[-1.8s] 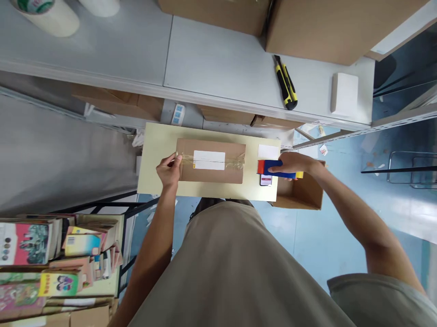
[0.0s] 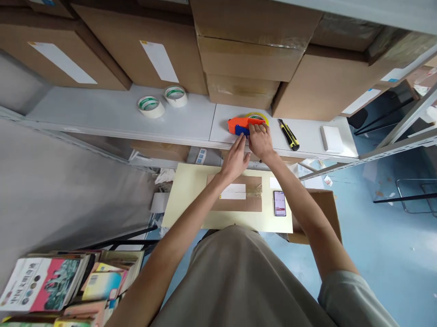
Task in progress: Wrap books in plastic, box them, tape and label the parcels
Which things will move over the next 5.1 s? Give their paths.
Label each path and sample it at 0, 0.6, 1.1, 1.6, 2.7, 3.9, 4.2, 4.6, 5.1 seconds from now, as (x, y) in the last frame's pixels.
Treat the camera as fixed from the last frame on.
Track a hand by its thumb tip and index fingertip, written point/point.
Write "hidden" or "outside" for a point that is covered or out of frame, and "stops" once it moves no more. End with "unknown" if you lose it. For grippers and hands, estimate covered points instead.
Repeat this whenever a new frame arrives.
white adhesive label: (276, 183) (276, 183) (276, 183) (276, 183) (276, 183) (282, 180) (292, 180) (277, 182) (263, 179)
left hand: (249, 152)/(248, 134) (218, 192)/(211, 195) (211, 190)/(209, 194) (215, 196)/(212, 192) (276, 190)/(274, 184) (276, 183)/(272, 181) (282, 178)/(280, 181) (274, 182)/(268, 186) (260, 188)/(254, 189)
right hand: (246, 132)/(248, 118) (251, 193)/(263, 189) (263, 190)/(261, 190) (265, 204)/(264, 203) (291, 187)/(288, 188) (288, 180)/(287, 186) (302, 182)/(298, 187) (286, 181)/(287, 183) (256, 191)/(257, 185)

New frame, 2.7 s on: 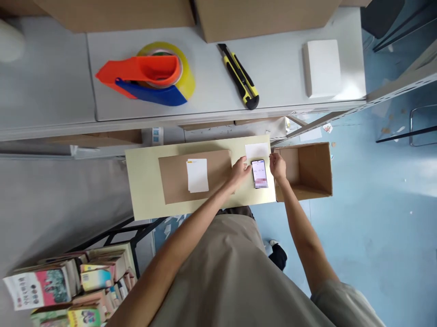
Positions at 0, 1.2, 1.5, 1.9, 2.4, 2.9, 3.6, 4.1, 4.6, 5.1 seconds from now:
white adhesive label: (257, 151) (259, 148) (268, 151) (240, 162) (202, 174) (172, 191) (179, 189) (184, 202) (174, 203) (169, 232)
white adhesive label: hidden hidden hidden hidden hidden (183, 184) (199, 182) (200, 195) (209, 194) (213, 229)
left hand: (249, 165)/(247, 157) (253, 153)/(249, 150) (254, 150)/(253, 152) (230, 168)/(229, 169) (198, 190)/(200, 185) (168, 194)/(180, 190) (171, 191)/(176, 176) (196, 196)/(205, 180) (198, 196)/(196, 195) (191, 221)/(191, 221)
right hand: (270, 155)/(268, 157) (265, 148)/(267, 154) (278, 153)/(276, 159) (253, 160)/(258, 159) (193, 196)/(199, 183) (189, 197)/(192, 196) (213, 185)/(225, 184) (214, 198)/(226, 195) (222, 186)/(227, 168) (188, 220)/(198, 220)

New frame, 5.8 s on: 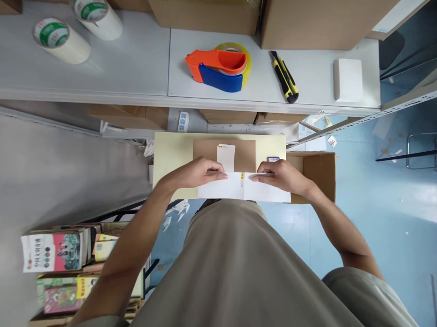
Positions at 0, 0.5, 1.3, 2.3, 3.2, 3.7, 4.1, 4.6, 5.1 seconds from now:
white adhesive label: (221, 186) (257, 167) (292, 158) (232, 181) (170, 176) (176, 164) (168, 163) (206, 164) (224, 165)
white adhesive label: (268, 189) (287, 180) (270, 149) stops
label backing paper: hidden hidden hidden hidden (159, 173) (104, 156) (118, 144) hidden hidden
left hand: (229, 178)/(221, 182) (264, 158)/(257, 161) (262, 152)/(255, 156) (214, 188)/(212, 191) (161, 176)/(163, 177) (99, 149)/(103, 162) (128, 137)/(116, 143) (198, 168)/(199, 167) (216, 167)/(214, 169)
right hand: (253, 178)/(262, 181) (274, 163)/(273, 168) (290, 150)/(287, 149) (231, 174)/(235, 169) (171, 181)/(176, 186) (173, 170)/(180, 175) (180, 167)/(184, 171) (202, 183)/(200, 184) (238, 166)/(239, 171)

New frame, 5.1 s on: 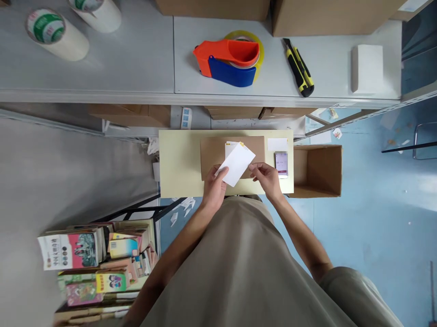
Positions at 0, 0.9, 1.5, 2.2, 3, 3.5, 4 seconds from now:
white adhesive label: (236, 163) (236, 169) (234, 157) (235, 158) (234, 153) (233, 154) (232, 157)
left hand: (228, 166)/(225, 168) (231, 173)/(226, 176) (225, 162)/(226, 164) (225, 161)/(227, 164) (224, 161)/(225, 163) (226, 171)/(225, 163) (214, 170)/(208, 164)
right hand: (250, 165)/(250, 169) (247, 166)/(248, 167) (243, 153)/(242, 154) (245, 153)/(244, 154) (232, 163)/(228, 165) (229, 164)/(226, 166) (258, 174)/(255, 176)

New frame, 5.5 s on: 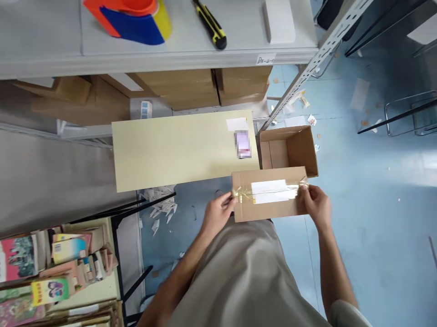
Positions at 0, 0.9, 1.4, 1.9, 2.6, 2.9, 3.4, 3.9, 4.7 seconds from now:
small cardboard box: (270, 193) (288, 151) (271, 142) (271, 142) hidden hidden hidden hidden hidden
red and white book: (17, 258) (17, 258) (17, 258) (17, 258) (17, 258) (17, 258) (17, 258) (16, 258) outside
left hand: (236, 200)/(237, 193) (278, 152)/(275, 149) (277, 151)/(269, 147) (268, 154)/(263, 152) (54, 302)/(71, 277) outside outside (13, 283)/(25, 277) outside
right hand: (302, 186)/(302, 188) (308, 144)/(309, 148) (302, 143)/(299, 144) (296, 133)/(290, 135) (84, 244)/(106, 229) outside/(34, 272) outside (15, 251)/(19, 245) outside

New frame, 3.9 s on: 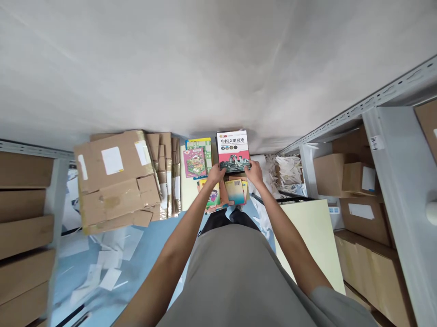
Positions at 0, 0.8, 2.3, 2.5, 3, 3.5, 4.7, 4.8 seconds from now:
red and white book: (234, 152) (245, 153) (362, 297) (355, 293) (355, 293) (347, 275) (354, 300) (353, 299)
left hand: (225, 169)/(225, 167) (228, 172)/(226, 170) outside/(358, 318) (372, 324)/(370, 302) (390, 319)/(363, 296) (356, 309)/(355, 292) (382, 306)/(369, 292) (382, 306)/(368, 288)
right hand: (246, 166)/(246, 162) (252, 166)/(252, 167) (372, 320)/(361, 304) outside/(376, 320) outside/(375, 319) (370, 301)/(351, 285) outside outside

